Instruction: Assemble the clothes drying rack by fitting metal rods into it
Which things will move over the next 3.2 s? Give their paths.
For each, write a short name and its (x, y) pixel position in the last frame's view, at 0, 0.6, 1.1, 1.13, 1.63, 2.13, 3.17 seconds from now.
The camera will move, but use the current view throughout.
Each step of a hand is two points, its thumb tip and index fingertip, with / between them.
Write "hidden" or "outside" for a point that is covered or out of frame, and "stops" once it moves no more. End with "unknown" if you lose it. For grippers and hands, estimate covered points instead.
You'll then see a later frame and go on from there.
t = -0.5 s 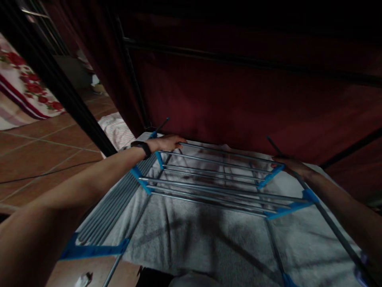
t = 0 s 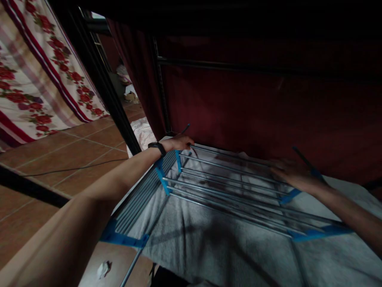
left hand: (188, 151)/(193, 150) (184, 136)/(184, 142) (188, 142)/(184, 143) (187, 142)/(184, 143) (188, 143)/(187, 142) (189, 141)/(186, 141) (189, 140)/(186, 142)

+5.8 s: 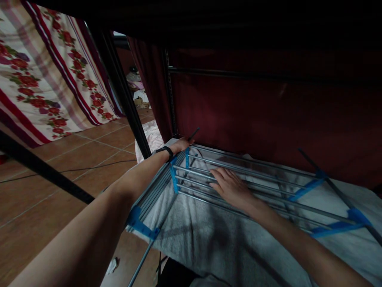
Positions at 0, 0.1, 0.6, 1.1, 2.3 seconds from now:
left hand: (198, 139)/(195, 141) (198, 141)/(193, 141) (201, 124)/(196, 119) (175, 192)/(174, 191) (176, 198)/(176, 193)
right hand: (212, 183)/(208, 175) (212, 192)/(205, 181) (238, 242)/(231, 232) (247, 221)/(238, 219) (208, 175)/(206, 175)

